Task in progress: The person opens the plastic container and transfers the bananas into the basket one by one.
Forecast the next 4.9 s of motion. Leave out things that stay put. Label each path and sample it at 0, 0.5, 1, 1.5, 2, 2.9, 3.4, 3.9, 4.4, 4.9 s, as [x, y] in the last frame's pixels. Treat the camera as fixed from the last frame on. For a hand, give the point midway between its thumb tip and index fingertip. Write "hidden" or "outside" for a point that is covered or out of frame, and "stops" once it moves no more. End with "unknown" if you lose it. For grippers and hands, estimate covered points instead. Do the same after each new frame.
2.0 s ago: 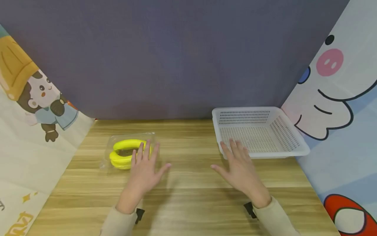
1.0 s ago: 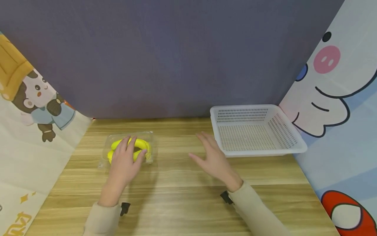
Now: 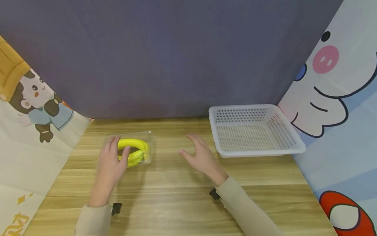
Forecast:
clear plastic clamshell container: [125, 149] [125, 149] [125, 149] [125, 149] [125, 149] [127, 150] [130, 150] [134, 150] [138, 149] [144, 147]
yellow banana: [130, 142] [130, 142] [130, 142] [130, 142] [130, 142] [131, 142] [134, 142] [138, 142] [142, 140] [147, 139]
left hand: [124, 143] [115, 145] [107, 147] [105, 151] [105, 156] [106, 159] [109, 158] [113, 158] [119, 156] [126, 154]
right hand: [184, 143] [179, 142] [174, 141] [168, 141] [161, 146] [151, 154] [149, 155] [153, 154] [158, 153] [164, 152]

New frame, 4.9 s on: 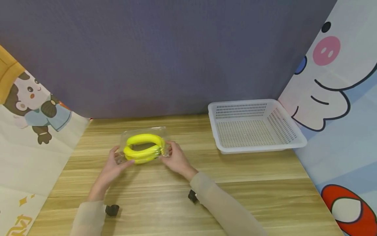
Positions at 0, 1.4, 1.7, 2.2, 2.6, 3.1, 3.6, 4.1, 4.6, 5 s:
clear plastic clamshell container: [143, 146] [157, 142] [161, 143] [166, 144] [169, 145] [172, 146] [176, 150] [179, 152] [181, 153] [183, 153]
yellow banana: [146, 138] [160, 135] [163, 135] [167, 136] [170, 137] [173, 139] [177, 141] [180, 143] [182, 144] [183, 145]
left hand: [125, 153] [141, 149] [145, 149] [149, 150] [152, 151] [155, 153] [159, 156] [162, 158] [164, 159] [165, 160]
right hand: [164, 150] [178, 148] [182, 148] [186, 149] [190, 150] [194, 152] [198, 155] [202, 158] [205, 159] [206, 160]

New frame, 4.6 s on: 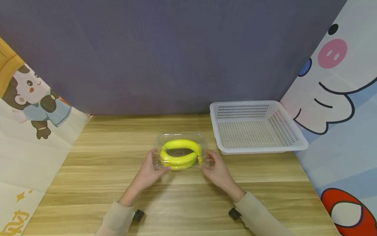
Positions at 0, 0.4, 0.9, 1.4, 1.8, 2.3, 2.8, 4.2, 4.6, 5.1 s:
right hand: [205, 159] [206, 161] [207, 160] [205, 159] [200, 159] [191, 160] [189, 160] [192, 159] stops

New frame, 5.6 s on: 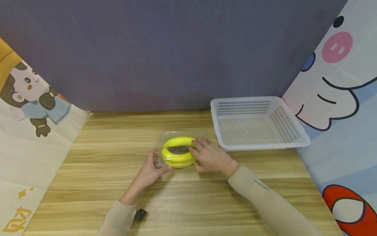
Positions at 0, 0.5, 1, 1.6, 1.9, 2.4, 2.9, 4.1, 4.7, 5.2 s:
right hand: [194, 156] [195, 156] [194, 157] [195, 156] [195, 155] [195, 153] [194, 151] [195, 140] [196, 135] [197, 131]

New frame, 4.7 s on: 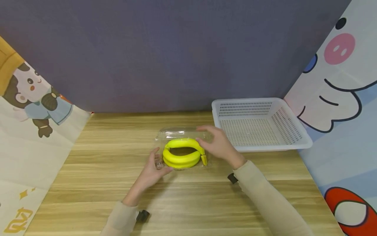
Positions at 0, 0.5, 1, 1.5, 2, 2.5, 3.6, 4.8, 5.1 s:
right hand: [197, 136] [198, 132] [200, 127] [202, 123] [207, 119] [209, 119] [214, 119] [202, 128] [199, 129]

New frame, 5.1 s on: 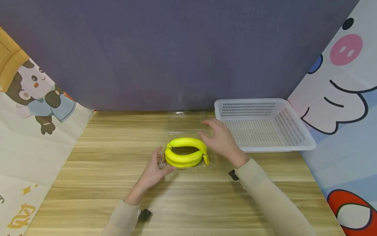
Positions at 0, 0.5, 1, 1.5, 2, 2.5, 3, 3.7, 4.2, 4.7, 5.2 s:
right hand: [201, 129] [197, 133] [197, 134] [193, 137] [191, 139] [189, 140] [188, 142] stops

